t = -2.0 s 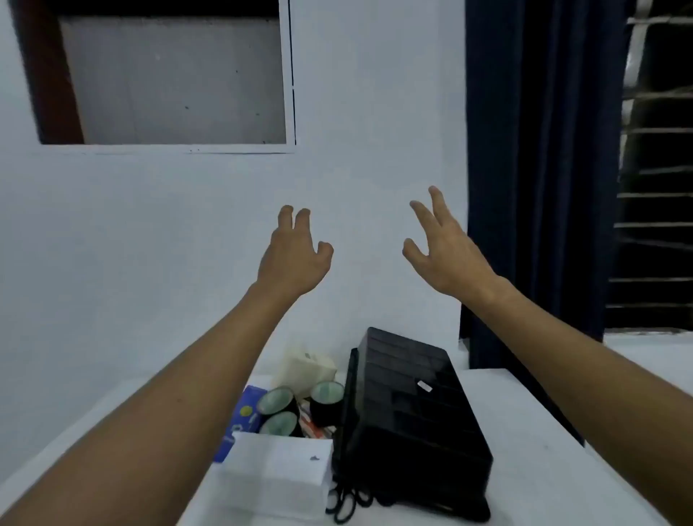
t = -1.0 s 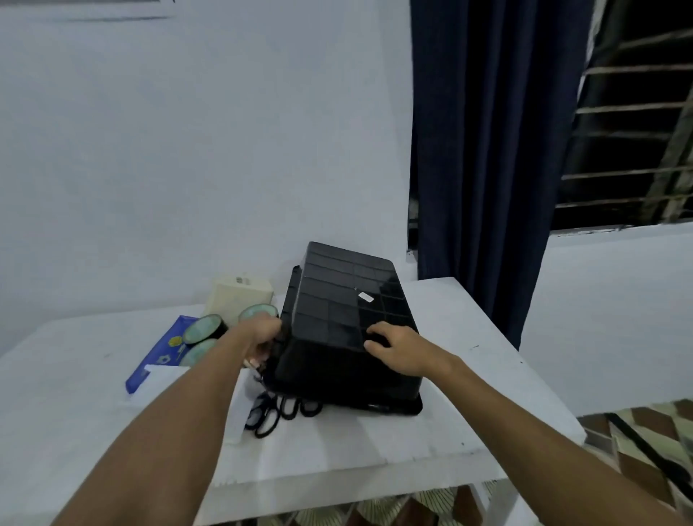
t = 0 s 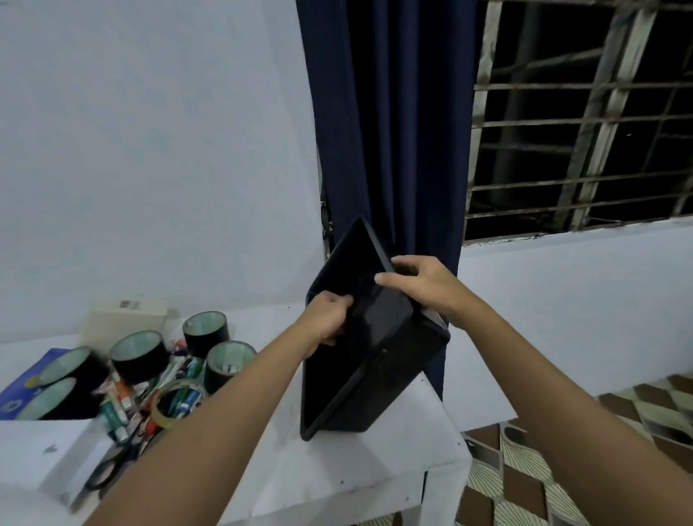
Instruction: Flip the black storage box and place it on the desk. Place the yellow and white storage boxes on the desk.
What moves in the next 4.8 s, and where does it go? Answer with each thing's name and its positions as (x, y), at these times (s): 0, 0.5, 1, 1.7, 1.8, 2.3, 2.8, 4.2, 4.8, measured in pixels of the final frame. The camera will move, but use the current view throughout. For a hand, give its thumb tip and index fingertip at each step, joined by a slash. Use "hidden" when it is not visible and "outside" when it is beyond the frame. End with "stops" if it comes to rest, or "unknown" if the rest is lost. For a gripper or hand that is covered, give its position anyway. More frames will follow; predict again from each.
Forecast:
black storage box: (368, 336) (370, 336) (350, 337) (349, 323) stops
yellow storage organizer: (123, 322) (123, 322) (123, 322) (123, 322) (123, 322) (123, 322) (118, 318) (216, 273) (223, 286)
left hand: (350, 295)/(351, 308) (295, 352)/(289, 345) (278, 345)/(274, 332) (256, 317)/(247, 317) (230, 309)/(223, 306) (78, 295)/(73, 282) (98, 328)/(97, 312) (194, 279)/(208, 280) (205, 294)/(209, 300)
right hand: (375, 274)/(380, 267) (433, 321)/(432, 301) (411, 328)/(412, 313) (361, 312)/(357, 295) (326, 303)/(323, 288) (153, 293)/(152, 285) (123, 323)/(131, 289) (236, 255)/(242, 256) (238, 284)/(237, 284)

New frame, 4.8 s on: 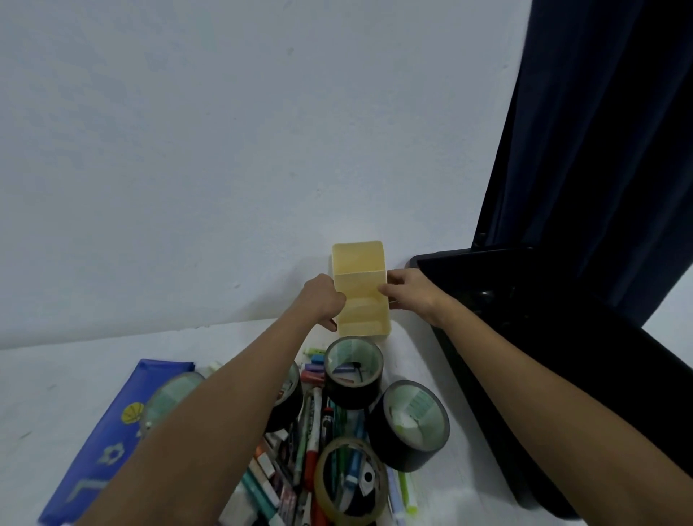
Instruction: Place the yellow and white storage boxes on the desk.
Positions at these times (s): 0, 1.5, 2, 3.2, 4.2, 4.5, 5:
white storage organizer: outside outside outside (251, 240) (260, 257) (258, 287) (248, 285)
left hand: (337, 299)/(337, 305) (129, 473)/(141, 442) outside (269, 234)/(190, 193) (201, 275)/(208, 300) (229, 297)/(234, 268) (217, 285)/(231, 276)
right hand: (381, 287)/(373, 284) outside/(172, 467) outside (257, 291)/(279, 230) (283, 259)/(282, 247) (281, 284)/(274, 260) (258, 276)/(258, 250)

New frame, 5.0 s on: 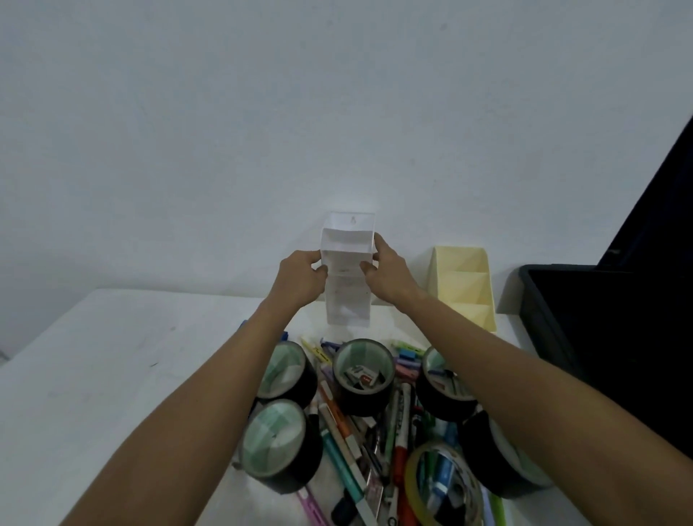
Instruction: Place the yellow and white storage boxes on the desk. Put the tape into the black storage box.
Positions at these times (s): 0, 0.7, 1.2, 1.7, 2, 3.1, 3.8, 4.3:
black tape roll: (286, 374) (286, 374) (290, 378) (372, 311) (573, 304) (616, 319) stops
black tape roll: (363, 376) (363, 376) (355, 380) (434, 325) (643, 331) (670, 328) (663, 320) (674, 320)
left hand: (323, 264)/(335, 257) (310, 310)/(309, 305) (291, 381)/(278, 384) (368, 326)/(374, 328) (568, 321)/(575, 328) (611, 331)/(613, 316) (635, 351)/(607, 322) (644, 339)/(617, 300)
right hand: (363, 261)/(364, 235) (348, 316)/(363, 289) (364, 393)/(364, 373) (453, 341)/(434, 323) (671, 361)/(640, 326) outside/(670, 343) (681, 358)/(665, 321) (684, 343)/(661, 311)

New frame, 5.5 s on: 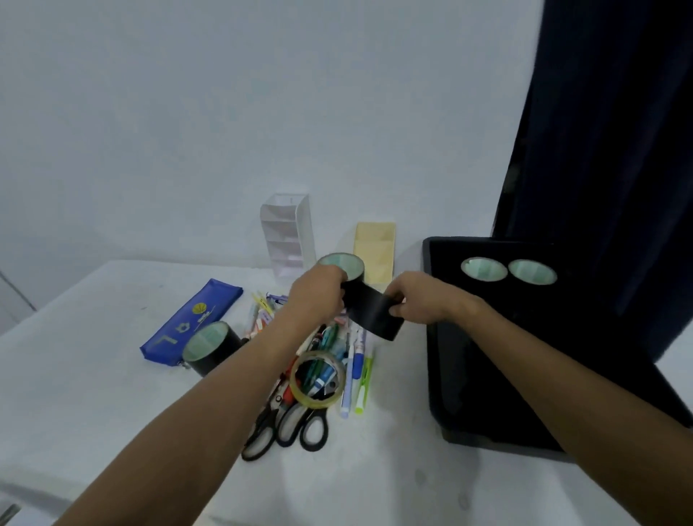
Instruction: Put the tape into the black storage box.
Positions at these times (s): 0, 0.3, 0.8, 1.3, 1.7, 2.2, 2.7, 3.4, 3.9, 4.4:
black tape roll: (341, 275) (407, 229) (485, 278) (496, 297) (494, 303) (487, 305) stops
black tape roll: (375, 311) (449, 267) (545, 304) stops
black tape roll: (212, 349) (212, 349) (212, 349) (212, 349) (212, 349) (212, 349) (212, 349) (215, 320) (410, 245) (562, 319)
clear yellowish tape roll: (317, 379) (317, 379) (317, 379) (317, 379) (317, 379) (317, 379) (317, 379) (305, 350) (458, 296) (590, 388)
left hand: (339, 290)/(342, 285) (406, 243)/(408, 241) (492, 292)/(502, 270) (496, 317)/(497, 317) (493, 323)/(494, 323) (475, 301)/(478, 286) (248, 320)/(242, 296) (206, 335)/(212, 334) (400, 253)/(408, 251) (539, 324)/(569, 317)
right hand: (391, 309)/(383, 306) (478, 262)/(460, 261) (552, 318)/(552, 307) (552, 330)/(545, 319) (552, 334)/(545, 322) (518, 311)/(514, 298) (323, 342)/(328, 338) (322, 328)/(329, 333) (481, 284)/(487, 294) (624, 368)/(626, 371)

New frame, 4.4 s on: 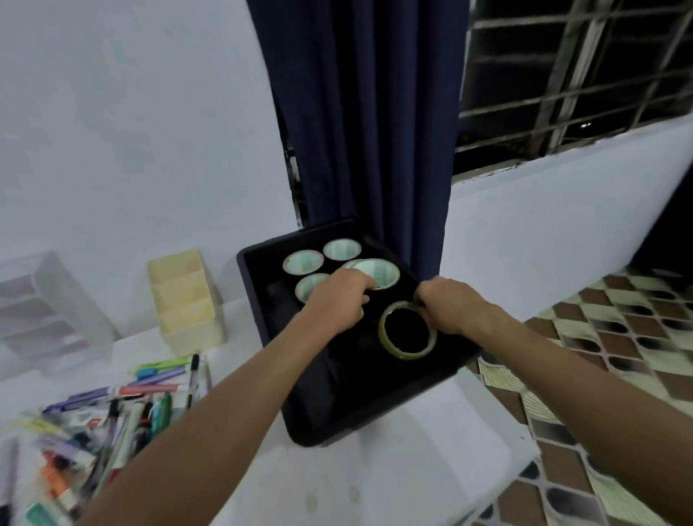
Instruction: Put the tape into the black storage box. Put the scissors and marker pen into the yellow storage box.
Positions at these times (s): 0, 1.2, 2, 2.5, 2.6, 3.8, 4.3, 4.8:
black tape roll: (374, 282) (393, 307) (381, 307) stops
clear yellowish tape roll: (407, 331) (407, 360) (387, 366) stops
smaller black-handled scissors: outside outside outside outside outside (12, 376) (82, 247) (145, 254)
larger black-handled scissors: outside outside outside outside outside (126, 354) (136, 234) (174, 235)
left hand: (358, 296)/(376, 279) (382, 326)/(378, 300) (220, 299)/(222, 283) (16, 520)/(15, 522) outside outside/(4, 368) (51, 217)/(72, 245) (128, 229)/(133, 251)
right hand: (421, 304)/(423, 304) (416, 343)/(416, 335) (245, 316)/(249, 322) (123, 492)/(129, 478) (142, 522)/(147, 499) (102, 346)/(111, 350) (119, 223)/(123, 229) (155, 225)/(162, 234)

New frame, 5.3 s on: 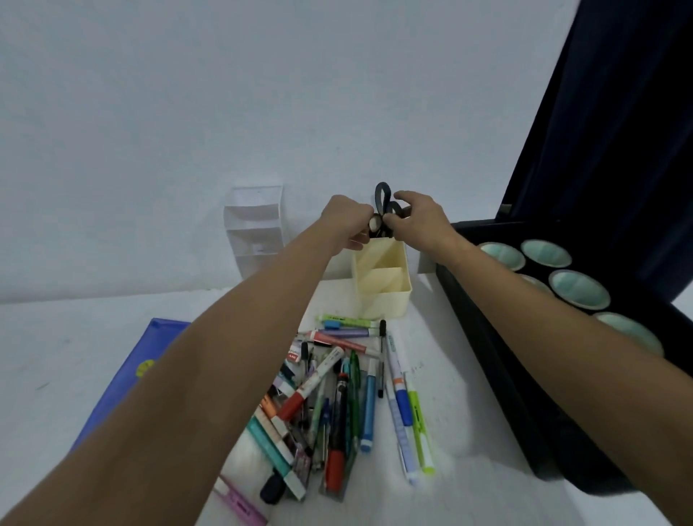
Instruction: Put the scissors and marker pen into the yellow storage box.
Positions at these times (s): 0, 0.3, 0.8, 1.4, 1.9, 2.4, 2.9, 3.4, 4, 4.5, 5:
white marker with red cap: (310, 384) (310, 384) (310, 384) (310, 384) (310, 384) (307, 379) (358, 226) (362, 246) (361, 260) stops
black marker with red cap: (338, 434) (338, 434) (338, 434) (338, 434) (338, 434) (341, 429) (397, 230) (380, 251) (372, 260) stops
left hand: (366, 218)/(371, 224) (365, 234)/(368, 240) (310, 311)/(316, 301) (312, 358)/(290, 369) (323, 368)/(309, 369) (330, 356)/(326, 331) (359, 210)/(355, 196) (362, 239)/(368, 231) (355, 261)/(356, 238) (294, 344)/(300, 329) (234, 405)/(242, 389)
right hand: (386, 214)/(393, 195) (391, 234)/(400, 211) (372, 340)/(369, 337) (392, 375)/(374, 366) (332, 378)/(350, 377) (338, 378)/(349, 377) (405, 206)/(407, 196) (381, 245)/(377, 233) (384, 263)/(381, 245) (379, 346)/(381, 334) (386, 365)/(393, 360)

